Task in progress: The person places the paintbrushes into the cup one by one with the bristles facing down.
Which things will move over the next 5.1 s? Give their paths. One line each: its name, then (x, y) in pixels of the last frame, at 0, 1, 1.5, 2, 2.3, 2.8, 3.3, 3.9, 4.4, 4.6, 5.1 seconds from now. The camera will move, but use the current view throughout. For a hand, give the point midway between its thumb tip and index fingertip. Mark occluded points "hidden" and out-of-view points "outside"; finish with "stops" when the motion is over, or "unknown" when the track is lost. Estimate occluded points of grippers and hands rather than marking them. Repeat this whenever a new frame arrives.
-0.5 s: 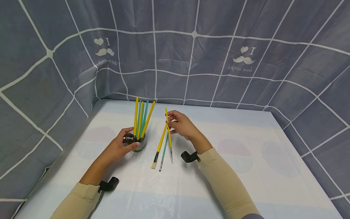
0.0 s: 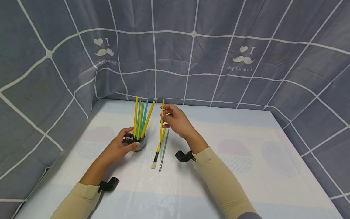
thin yellow paintbrush: (161, 127) (150, 117) (147, 122) stops
thin teal paintbrush: (164, 150) (164, 150) (164, 150) (164, 150) (164, 150) (164, 150) (164, 150) (168, 150) (171, 150) stops
right hand: (159, 113) (152, 106) (146, 114) (148, 121) (157, 125) (165, 134) (165, 136) stops

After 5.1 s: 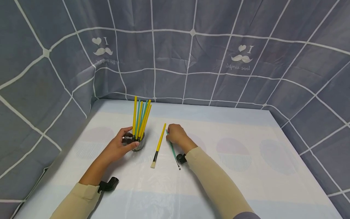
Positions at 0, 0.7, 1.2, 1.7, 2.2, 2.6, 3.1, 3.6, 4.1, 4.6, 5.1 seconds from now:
thin teal paintbrush: (173, 149) (174, 146) (170, 140) (162, 133) (155, 122) (152, 117) (146, 122) (144, 126) stops
right hand: (167, 136) (165, 130) (164, 122) (160, 115) (158, 105) (156, 102) (146, 109) (143, 116) (144, 123) (152, 127) (157, 131)

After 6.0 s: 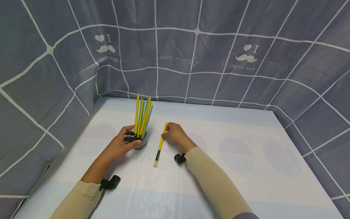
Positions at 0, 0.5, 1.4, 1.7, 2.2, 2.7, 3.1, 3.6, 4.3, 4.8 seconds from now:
wide yellow paintbrush with black ferrule: (161, 144) (161, 144) (170, 143) (170, 141) (169, 138) (163, 130) (158, 118) (155, 112) (148, 121) (148, 122)
right hand: (163, 134) (162, 135) (163, 132) (163, 130) (163, 125) (158, 115) (158, 104) (157, 102) (147, 115) (145, 123)

